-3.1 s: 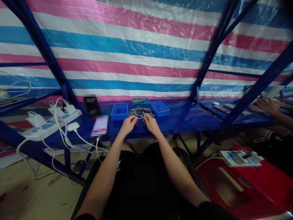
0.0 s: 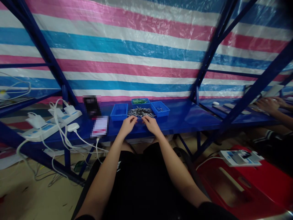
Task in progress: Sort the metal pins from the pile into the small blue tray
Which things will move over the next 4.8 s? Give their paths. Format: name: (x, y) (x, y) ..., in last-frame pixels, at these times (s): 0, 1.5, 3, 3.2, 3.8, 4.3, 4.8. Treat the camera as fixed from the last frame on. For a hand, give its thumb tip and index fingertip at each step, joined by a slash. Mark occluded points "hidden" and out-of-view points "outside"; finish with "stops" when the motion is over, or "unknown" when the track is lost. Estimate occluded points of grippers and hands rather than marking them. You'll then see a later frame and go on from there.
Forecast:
left hand: (137, 118)/(138, 120) (138, 120)/(139, 121) (143, 125)/(140, 128) (140, 121)/(139, 124) (138, 119)/(138, 119) (140, 122)/(140, 122) (140, 122)/(140, 122)
right hand: (143, 118)/(142, 121) (149, 118)/(147, 116) (141, 121)/(140, 122) (142, 119)/(142, 120) (141, 120)/(140, 122) (141, 121)/(140, 122) (142, 119)/(141, 120)

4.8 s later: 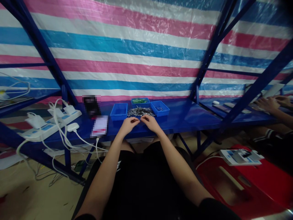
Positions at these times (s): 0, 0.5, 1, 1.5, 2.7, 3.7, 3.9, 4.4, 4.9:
silver metal pin: hidden hidden hidden hidden hidden hidden (149, 118) (142, 121) (141, 123)
right hand: (142, 119)/(141, 120) (142, 119)/(140, 118) (141, 120)/(140, 119) (143, 119)/(140, 118) (146, 120)/(147, 119) (151, 118)/(151, 117) (151, 119)/(151, 117) (146, 121)/(143, 118) (143, 123)/(142, 122)

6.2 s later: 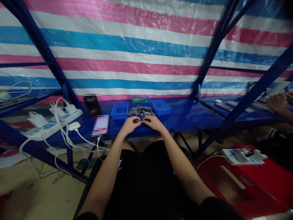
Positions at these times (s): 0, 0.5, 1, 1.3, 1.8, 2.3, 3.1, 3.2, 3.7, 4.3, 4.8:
right hand: (143, 122)/(142, 122) (144, 118)/(144, 122) (144, 121)/(142, 122) (143, 122)/(142, 122) (144, 119)/(144, 122) (143, 121)/(142, 122) (145, 118)/(144, 119) (144, 119)/(143, 119) (160, 104)/(162, 103) (151, 115)/(149, 115) (149, 111)/(146, 108)

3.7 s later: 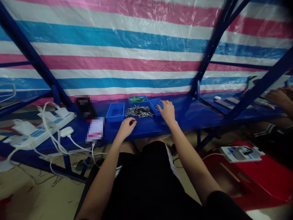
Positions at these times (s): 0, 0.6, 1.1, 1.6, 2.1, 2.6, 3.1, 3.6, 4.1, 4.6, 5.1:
silver metal pin: hidden hidden (142, 111) (140, 115) (140, 117) (140, 120) (139, 118) (139, 119) stops
right hand: (158, 105)/(160, 103) (148, 116)/(147, 116) (146, 113)/(143, 110) (144, 117)/(141, 116) (142, 117)/(141, 115) (141, 119)/(141, 121) (140, 118)/(140, 121) (142, 118)/(141, 119) (140, 123)/(140, 124) (141, 121)/(140, 122) (142, 120)/(141, 120)

